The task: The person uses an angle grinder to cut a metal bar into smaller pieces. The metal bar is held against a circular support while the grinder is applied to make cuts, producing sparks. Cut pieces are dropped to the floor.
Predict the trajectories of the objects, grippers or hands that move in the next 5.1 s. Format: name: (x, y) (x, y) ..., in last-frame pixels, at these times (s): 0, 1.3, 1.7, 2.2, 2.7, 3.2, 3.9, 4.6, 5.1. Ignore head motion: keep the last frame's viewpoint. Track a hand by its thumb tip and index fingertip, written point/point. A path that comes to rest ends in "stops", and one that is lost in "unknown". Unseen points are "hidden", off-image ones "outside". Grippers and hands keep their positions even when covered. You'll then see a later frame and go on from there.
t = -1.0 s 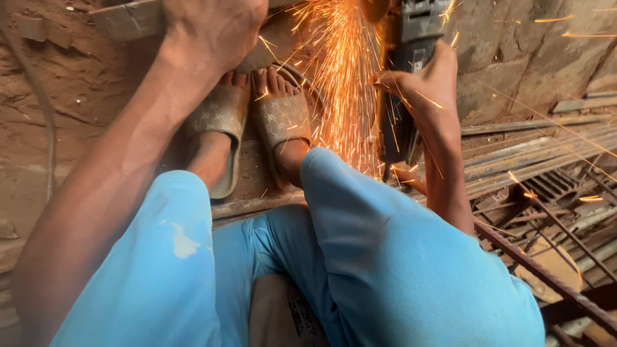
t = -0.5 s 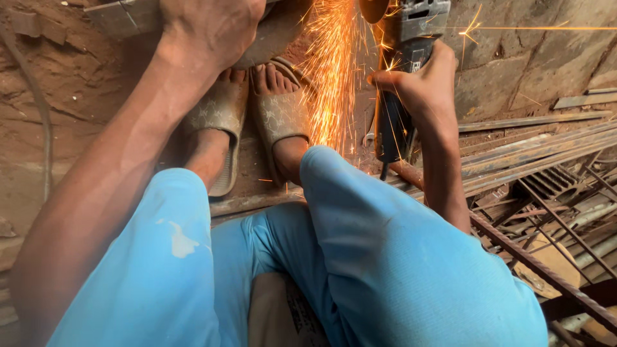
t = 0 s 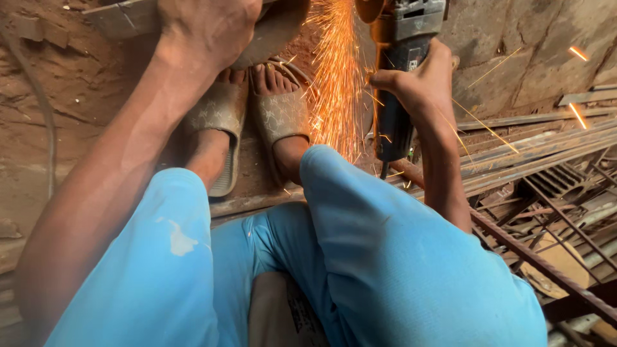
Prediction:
black and silver angle grinder: (404, 56) (415, 57) (412, 54) (414, 49) (406, 73) (397, 75) (387, 77) (383, 78) (382, 79)
grey steel angle bar: (207, 3) outside outside outside (235, 5) (233, 4) (235, 7) (232, 8) (232, 11)
left hand: (231, 3)/(235, 12) (248, 14)/outside (242, 8)/outside (264, 2)/outside (239, 13)/(237, 13) (239, 10)/(237, 13) (235, 8)/(235, 12) (241, 12)/(234, 13) (240, 11)/(235, 15)
right hand: (375, 79)/(393, 57) (387, 85)/(401, 55) (385, 83)/(396, 46) (386, 80)/(396, 47) (377, 100)/(387, 79) (372, 100)/(388, 75) (364, 98)/(380, 74) (360, 101)/(376, 80) (358, 99)/(375, 81)

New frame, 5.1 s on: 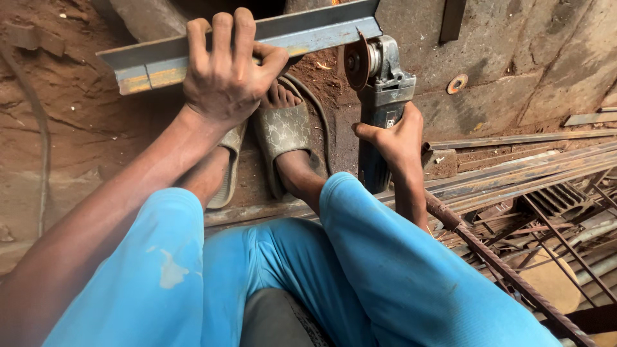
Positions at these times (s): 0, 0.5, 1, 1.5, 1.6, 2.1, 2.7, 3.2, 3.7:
black and silver angle grinder: (386, 108) (386, 104) (387, 118) (410, 94) (408, 94) (403, 97) (403, 96) (409, 106) (413, 89)
grey steel angle bar: (241, 46) (241, 45) (243, 41) (247, 43) (245, 42) (243, 41) (244, 37) (234, 31) (237, 30)
left hand: (249, 45)/(244, 51) (249, 47)/(241, 51) (250, 51)/(251, 50) (250, 51)/(253, 49) (251, 51)/(252, 49) (250, 49)/(251, 49) (252, 49)/(251, 46) (270, 44)/(257, 12) (265, 46)/(262, 1)
right hand: (360, 126)/(379, 109) (360, 124)/(379, 108) (360, 138)/(375, 119) (379, 120)/(395, 96) (378, 119)/(394, 96) (373, 120)/(389, 96) (371, 117)/(392, 93) (375, 131)/(393, 102) (380, 111)/(398, 86)

